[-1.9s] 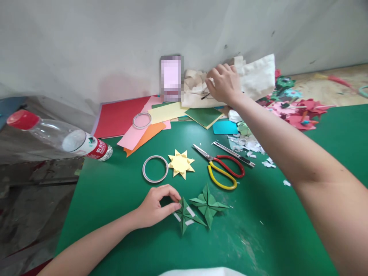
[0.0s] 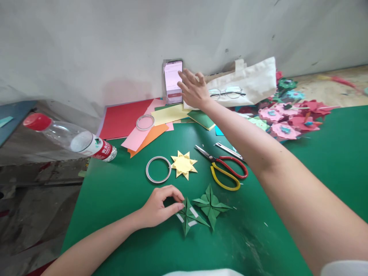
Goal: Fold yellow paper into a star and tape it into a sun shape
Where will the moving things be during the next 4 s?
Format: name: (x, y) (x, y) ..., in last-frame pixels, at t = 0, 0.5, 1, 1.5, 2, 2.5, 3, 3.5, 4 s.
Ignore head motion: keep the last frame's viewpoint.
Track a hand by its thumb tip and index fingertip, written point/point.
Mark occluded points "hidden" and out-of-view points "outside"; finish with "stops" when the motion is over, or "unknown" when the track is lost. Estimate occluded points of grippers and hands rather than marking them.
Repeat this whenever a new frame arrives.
right hand: (184, 90)/(174, 85) (184, 94)/(173, 89) (185, 93)/(176, 85) (185, 93)/(177, 88) (184, 95)/(178, 89) (184, 91)/(178, 86) (183, 96)/(177, 91) (183, 95)/(177, 90) (185, 98)/(178, 93)

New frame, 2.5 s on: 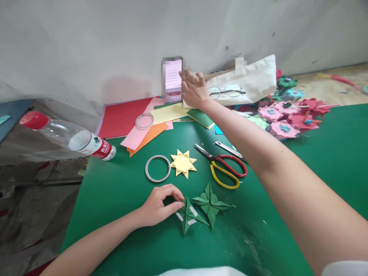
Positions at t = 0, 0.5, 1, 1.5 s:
right hand: (184, 90)/(178, 84) (183, 94)/(176, 89) (183, 94)/(176, 89) (184, 97)/(178, 92)

